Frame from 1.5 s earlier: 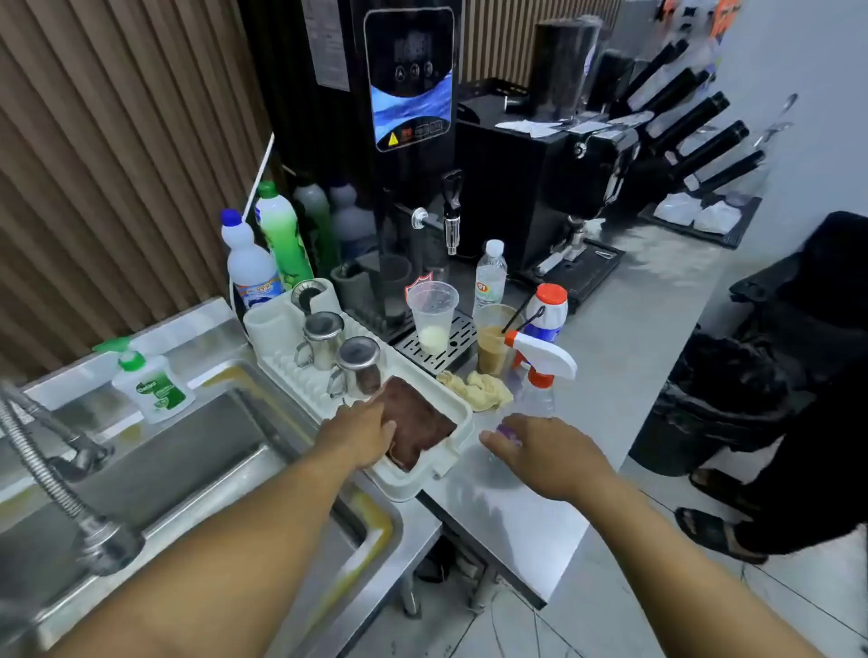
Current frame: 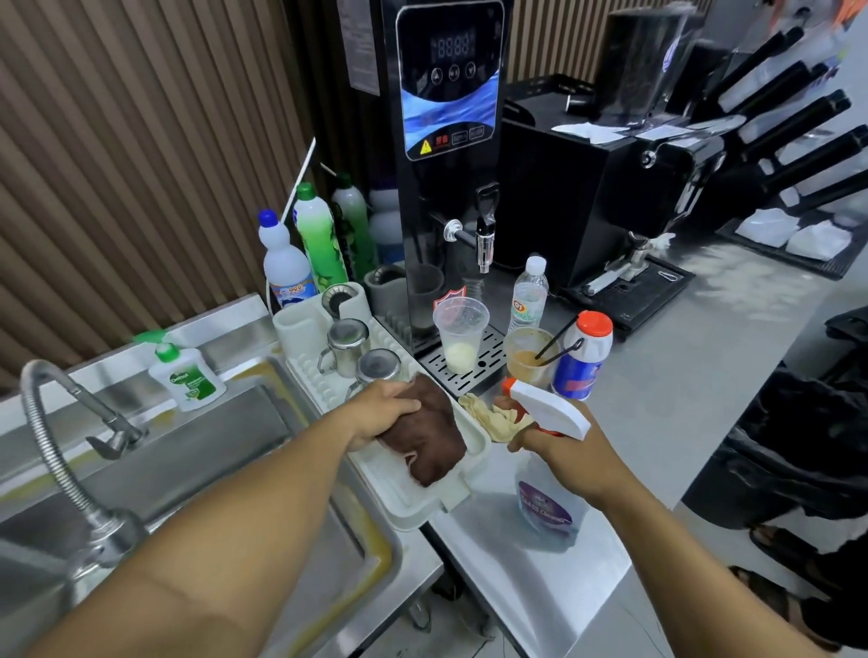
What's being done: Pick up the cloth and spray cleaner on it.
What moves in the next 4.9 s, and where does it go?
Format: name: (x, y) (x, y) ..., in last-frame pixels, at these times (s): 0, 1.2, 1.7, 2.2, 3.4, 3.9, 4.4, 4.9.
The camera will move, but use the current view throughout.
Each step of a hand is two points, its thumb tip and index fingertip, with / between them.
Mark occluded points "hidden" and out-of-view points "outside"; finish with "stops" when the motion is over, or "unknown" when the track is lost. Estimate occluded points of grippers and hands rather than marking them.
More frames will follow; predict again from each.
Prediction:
brown cloth: (426, 431) (367, 316) (366, 313) (374, 311) (379, 301) (380, 298) (382, 293) (399, 301)
clear spray bottle with white and orange trigger: (549, 475) (500, 425) (509, 437) (507, 438) (531, 454) (520, 452) (535, 460) (540, 444)
left hand: (421, 407)/(425, 396) (348, 280)/(370, 295) (347, 276)/(374, 289) (356, 274)/(382, 285) (360, 264)/(386, 271) (358, 261)/(384, 266) (360, 257)/(387, 263) (382, 265)/(405, 273)
right hand: (514, 440)/(515, 400) (462, 368)/(462, 365) (468, 375)/(465, 371) (465, 384)/(458, 386) (488, 393)/(485, 385) (477, 400)/(455, 374) (490, 403)/(486, 395) (504, 391)/(492, 371)

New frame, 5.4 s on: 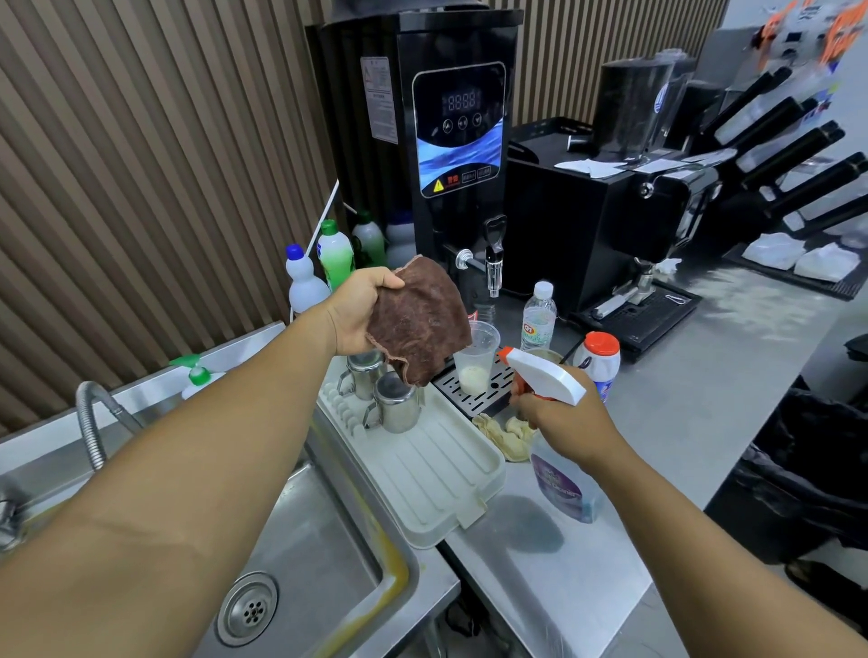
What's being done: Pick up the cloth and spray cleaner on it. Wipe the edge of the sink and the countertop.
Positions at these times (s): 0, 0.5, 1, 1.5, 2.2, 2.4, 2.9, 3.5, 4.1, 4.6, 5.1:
brown cloth: (419, 319) (427, 332) (440, 363) (439, 374) (401, 396) (374, 419) (196, 444) outside outside (10, 545) (13, 544)
clear spray bottle with white and orange trigger: (560, 452) (563, 444) (565, 457) (562, 462) (546, 463) (546, 463) (546, 463) (546, 463) hidden hidden hidden
flexible metal faucet hose: (84, 395) (84, 395) (84, 395) (84, 395) (84, 395) (84, 395) (84, 395) (84, 395) (130, 385) (169, 346) (180, 359)
left hand: (403, 288)/(424, 297) (412, 300)/(434, 309) (427, 331)/(446, 340) (425, 344)/(445, 352) (394, 362)/(406, 368) (369, 381)/(386, 384) (177, 411)/(204, 399) outside outside outside outside
right hand: (522, 404)/(518, 399) (542, 400)/(538, 366) (544, 412)/(549, 389) (536, 426)/(564, 400) (540, 512)/(571, 534) (475, 478)/(483, 480) (246, 431)/(254, 429) outside (119, 501)/(154, 463) (192, 384)/(219, 372) (116, 471)/(148, 450)

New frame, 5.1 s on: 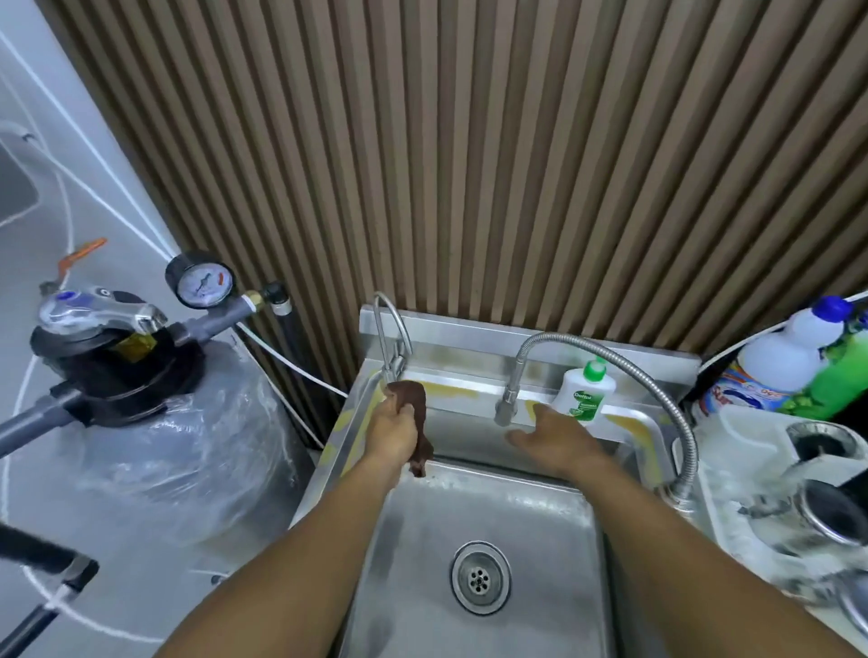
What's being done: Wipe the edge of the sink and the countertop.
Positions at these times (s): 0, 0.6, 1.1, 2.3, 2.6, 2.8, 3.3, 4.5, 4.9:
brown cloth: (414, 421) (398, 356) (404, 321) (441, 325) (451, 359) (463, 329) (430, 332) (440, 363) (447, 384)
left hand: (408, 403)/(407, 393) (415, 345)/(413, 350) (440, 324)/(424, 318) (461, 352)/(463, 321) (465, 390)/(463, 350) (482, 357)/(484, 317) (448, 343)/(422, 317) (460, 382)/(450, 360) (450, 418)/(454, 387)
right hand: (509, 432)/(530, 421) (504, 361)/(510, 375) (507, 364)/(511, 380) stops

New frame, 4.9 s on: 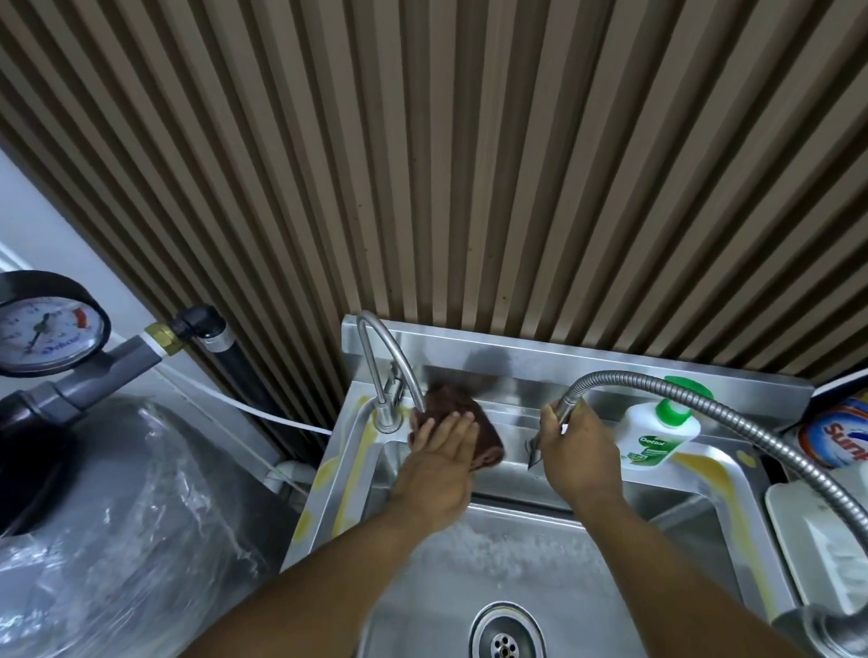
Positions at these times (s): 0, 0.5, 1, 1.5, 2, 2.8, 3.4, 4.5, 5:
brown cloth: (461, 418) (489, 417) (456, 425) (494, 416) (440, 415) (437, 422) (460, 429) (443, 421) (446, 434)
left hand: (467, 467)/(470, 421) (497, 467)/(514, 410) (449, 464)/(457, 406) (488, 465)/(523, 411) (432, 448)/(438, 390) (438, 469)/(434, 403) (455, 465)/(465, 406) (442, 458)/(444, 401) (442, 469)/(447, 411)
right hand: (547, 404)/(549, 417) (542, 417)/(538, 433) (548, 415)/(541, 424) (546, 417)/(540, 427) (548, 416)/(540, 427) (547, 414)/(539, 429) (546, 416)/(540, 428) (523, 471)/(541, 446) (507, 509)/(549, 461)

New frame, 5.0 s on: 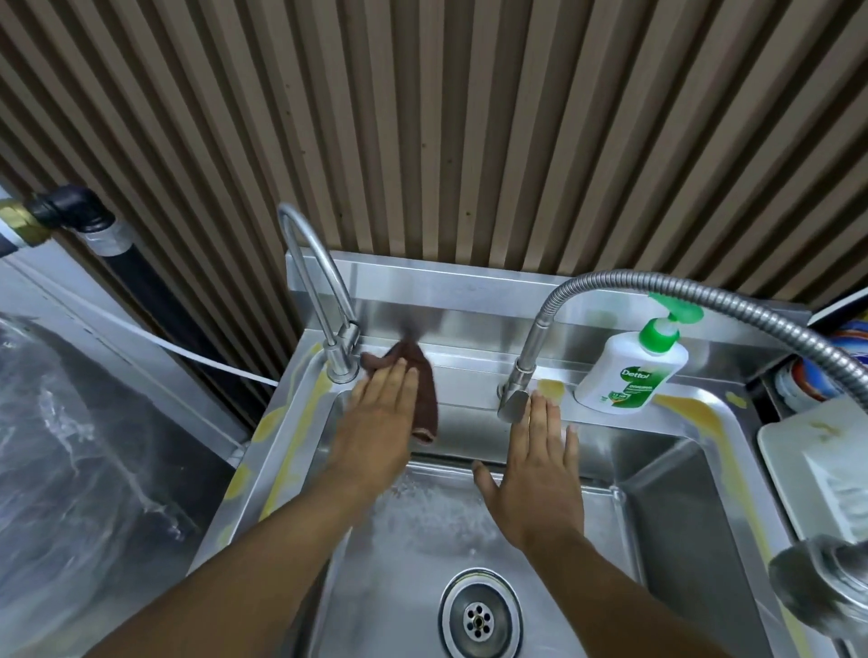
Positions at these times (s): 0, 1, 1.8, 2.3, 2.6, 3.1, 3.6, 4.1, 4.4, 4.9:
brown cloth: (410, 381) (477, 375) (419, 386) (453, 436) (455, 421) (457, 430) (361, 403) (243, 374) (322, 350) (301, 370)
left hand: (405, 420)/(410, 355) (475, 409)/(496, 355) (424, 432)/(422, 365) (450, 434)/(450, 421) (428, 411)/(426, 399) (447, 430)/(451, 411) (353, 402)/(353, 378) (243, 374)/(246, 357) (318, 360)/(313, 328) (322, 410)/(305, 367)
right hand: (477, 460)/(523, 410) (499, 486)/(530, 412) (505, 493)/(530, 416) (510, 492)/(530, 415) (503, 494)/(529, 414) (506, 493)/(529, 416) (511, 494)/(532, 418) (419, 502)/(429, 436) (395, 417)/(407, 336) (384, 453)/(415, 378)

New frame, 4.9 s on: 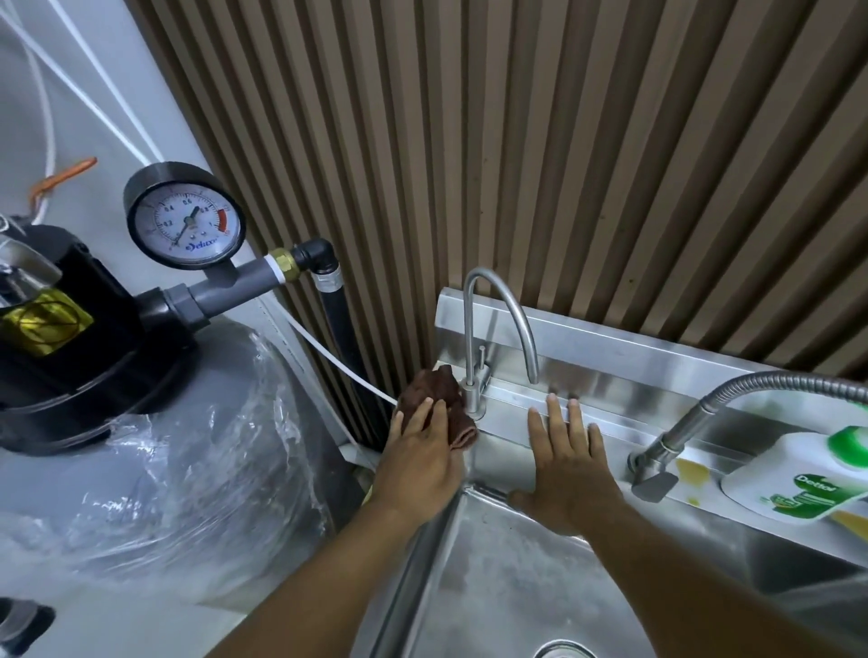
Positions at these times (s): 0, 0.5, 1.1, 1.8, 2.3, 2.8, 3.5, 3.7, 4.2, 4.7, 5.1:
brown cloth: (437, 402) (441, 391) (433, 411) (437, 396) (433, 412) (435, 416) (418, 448) (430, 427) (392, 519) (412, 481) (426, 466)
left hand: (454, 445)/(437, 398) (463, 412)/(449, 364) (465, 452)/(453, 406) (501, 467)/(449, 381) (467, 459)/(452, 409) (473, 465)/(460, 412) (447, 494)/(426, 441) (455, 470)/(436, 419) (428, 580)/(404, 506) (452, 534)/(434, 473) (461, 517)/(437, 450)
right hand: (502, 498)/(535, 426) (494, 488)/(534, 404) (500, 495)/(531, 405) (499, 494)/(531, 406) (502, 495)/(531, 406) (512, 495)/(531, 406) (521, 501)/(522, 410) stops

